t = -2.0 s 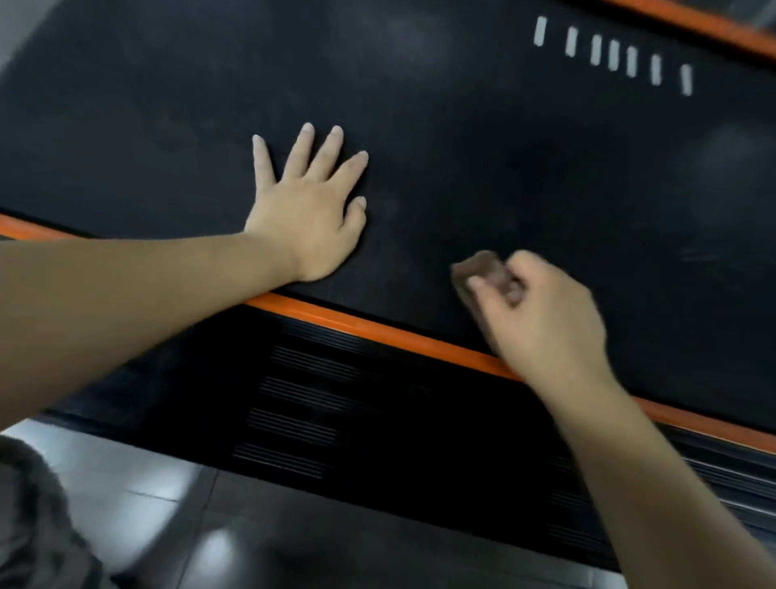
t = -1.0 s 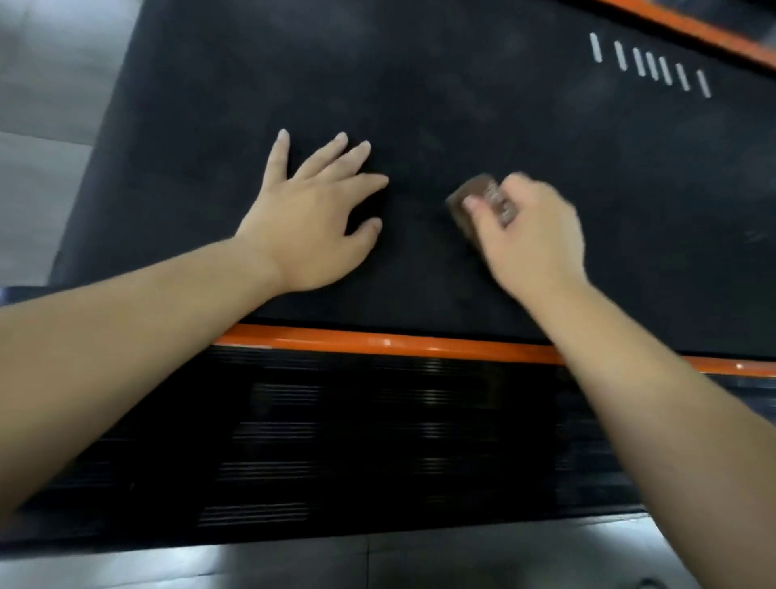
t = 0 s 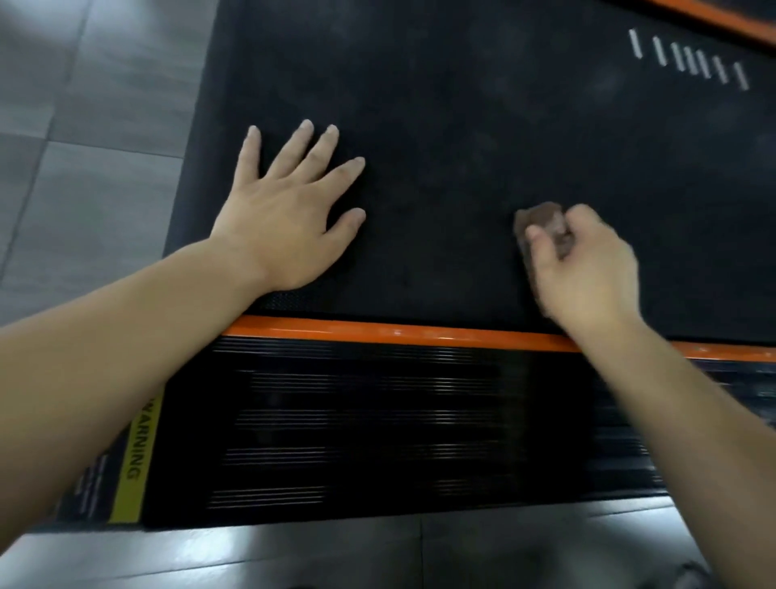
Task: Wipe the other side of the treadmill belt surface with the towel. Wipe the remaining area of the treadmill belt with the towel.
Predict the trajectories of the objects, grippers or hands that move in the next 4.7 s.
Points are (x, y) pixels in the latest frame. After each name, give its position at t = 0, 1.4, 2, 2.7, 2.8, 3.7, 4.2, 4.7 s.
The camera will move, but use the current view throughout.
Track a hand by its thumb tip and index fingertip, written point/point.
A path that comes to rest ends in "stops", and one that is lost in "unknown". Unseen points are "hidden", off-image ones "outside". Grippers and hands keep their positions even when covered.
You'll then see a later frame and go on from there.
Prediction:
small brown towel: (542, 233) (241, 153) (457, 233) (226, 148) (192, 212) hidden outside outside
left hand: (357, 206)/(353, 153) (201, 147)/(204, 132) (228, 151)/(195, 133) (166, 159)/(224, 196) (161, 165)/(221, 200) outside outside outside
right hand: (531, 230)/(556, 249) (236, 168)/(266, 165) (450, 232)/(473, 244) (210, 154)/(243, 158) (175, 216)/(206, 216) unknown

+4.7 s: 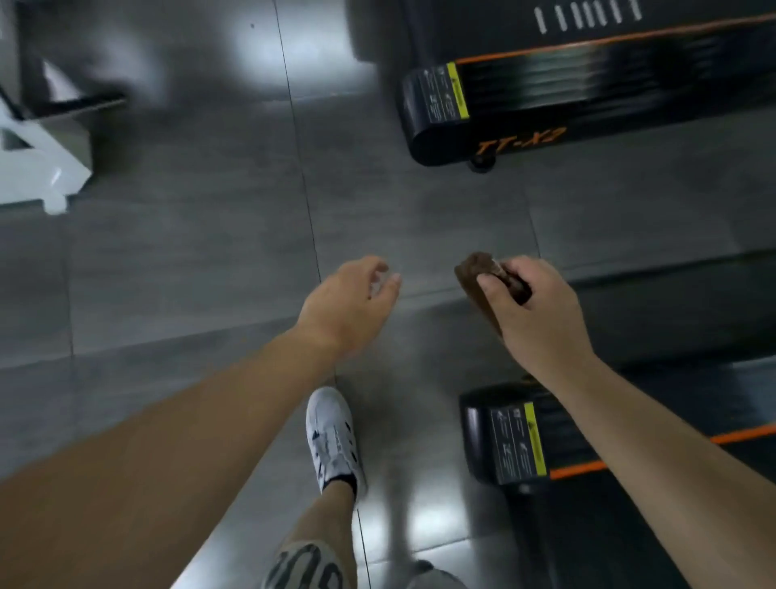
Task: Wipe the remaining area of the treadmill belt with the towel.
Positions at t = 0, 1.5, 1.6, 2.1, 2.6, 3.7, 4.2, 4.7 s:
small brown towel: (487, 281) outside outside outside outside outside outside outside
left hand: (396, 273)/(386, 269) outside outside outside outside outside outside outside
right hand: (484, 274)/(487, 279) outside outside outside outside outside outside outside

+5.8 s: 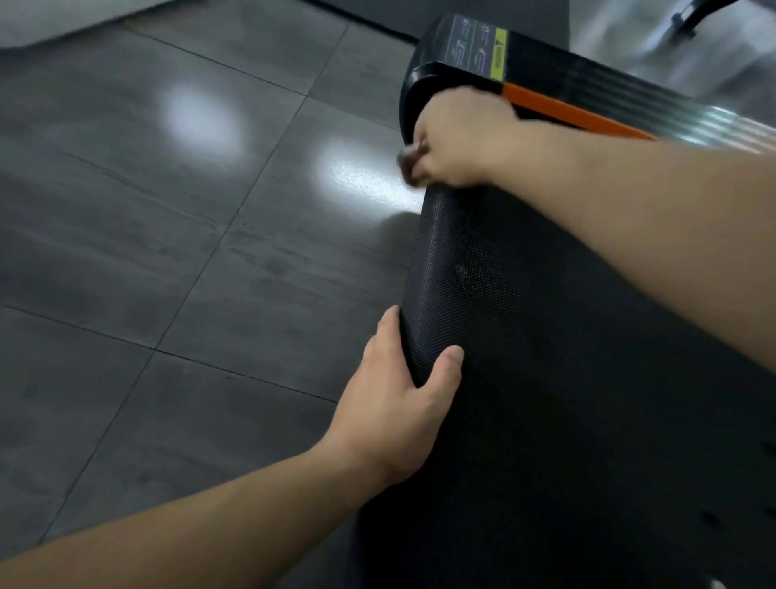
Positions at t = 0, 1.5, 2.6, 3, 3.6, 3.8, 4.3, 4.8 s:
small brown towel: (412, 159) (500, 301) (525, 390) (521, 205) (531, 143) (593, 148) (569, 192) (603, 232)
left hand: (463, 348)/(420, 298) (390, 393)/(390, 353) (468, 318)/(448, 257) (531, 318)/(488, 245) (552, 335)/(533, 262) stops
right hand: (412, 178)/(425, 155) (491, 306)/(498, 289) (518, 409)/(518, 377) (518, 217)/(517, 205) (526, 151)/(532, 143) (592, 147)/(598, 147) (552, 197)/(572, 204) (589, 239)/(611, 244)

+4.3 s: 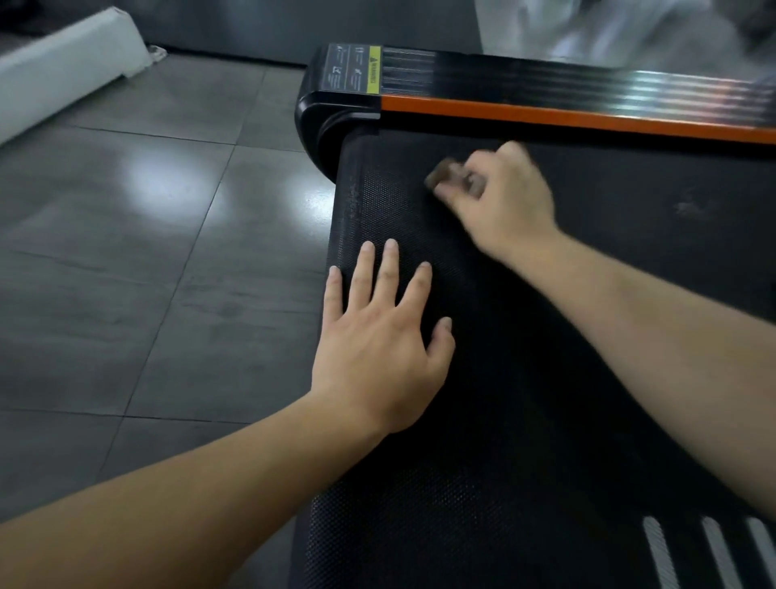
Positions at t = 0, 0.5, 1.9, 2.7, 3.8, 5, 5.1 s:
small brown towel: (452, 179) (491, 208) (499, 453) (612, 319) (560, 173) (549, 173) (586, 170)
left hand: (445, 315)/(423, 253) (445, 316)/(424, 254) (438, 305)/(424, 258) (512, 320)/(486, 267) (525, 325)/(495, 259) stops
right hand: (437, 187)/(461, 189) (478, 217)/(503, 217) (508, 492)/(511, 460) (608, 324)/(623, 327) (554, 173)/(569, 173) (538, 183)/(560, 185) (570, 184)/(595, 188)

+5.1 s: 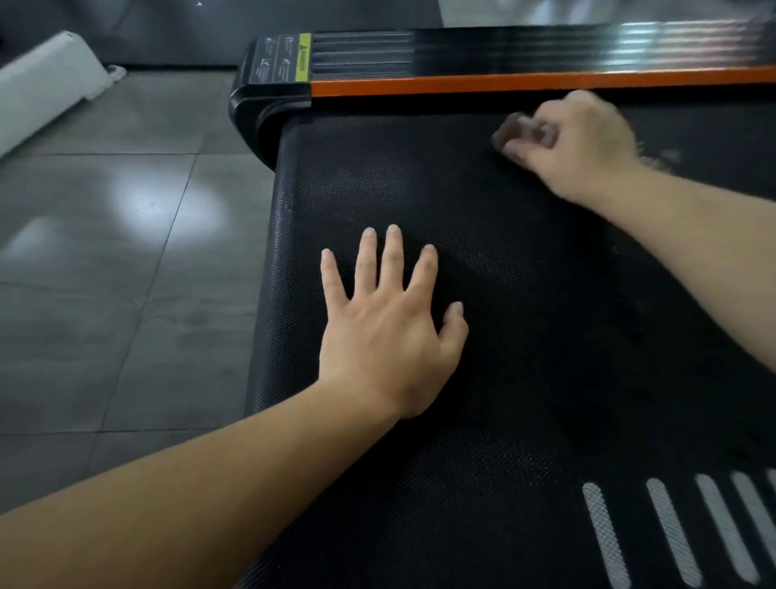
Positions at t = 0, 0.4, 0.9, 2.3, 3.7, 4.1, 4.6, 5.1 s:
small brown towel: (520, 132) (587, 199) (582, 323) (654, 223) (539, 139) (624, 122) (687, 193) (733, 353)
left hand: (457, 300)/(426, 240) (462, 302)/(433, 241) (479, 318)/(465, 269) (610, 294)/(571, 245) (650, 300)/(587, 241) (657, 303)/(605, 245) (666, 302)/(608, 245) (643, 303)/(599, 247)
right hand: (506, 149)/(533, 151) (565, 211)/(595, 216) (573, 337)/(593, 327) (645, 237)/(657, 224) (534, 153)/(540, 143) (615, 134)/(625, 131) (672, 201)/(694, 209) (744, 373)/(743, 356)

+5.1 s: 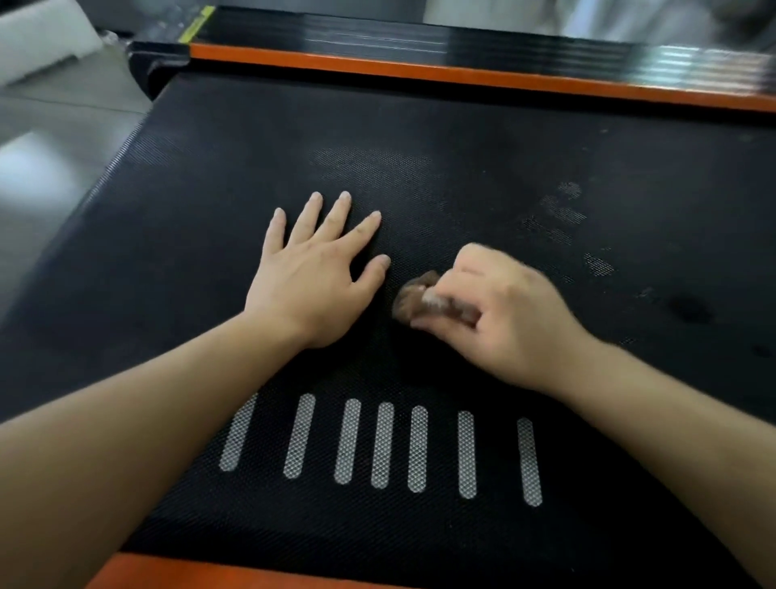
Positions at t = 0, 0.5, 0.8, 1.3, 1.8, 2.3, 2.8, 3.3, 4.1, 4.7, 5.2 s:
small brown towel: (427, 302) (521, 265) (530, 284) (516, 263) (556, 193) (524, 183) (512, 155) (538, 98) (541, 146) (609, 186) (607, 344)
left hand: (382, 255)/(375, 207) (389, 248)/(371, 208) (435, 257)/(426, 214) (443, 258)/(428, 211) (473, 266)/(449, 212) (476, 269)/(449, 217) (473, 267)/(449, 213) (505, 264)/(456, 205) (536, 276)/(492, 220) stops
right hand: (416, 315)/(450, 312) (497, 267)/(538, 290) (516, 283)/(550, 298) (502, 277)/(520, 267) (542, 198)/(559, 201) (513, 194)/(528, 190) (504, 170)/(521, 165) (532, 100)/(549, 101) (530, 153)/(553, 160) (607, 180)/(624, 199) (626, 358)/(625, 354)

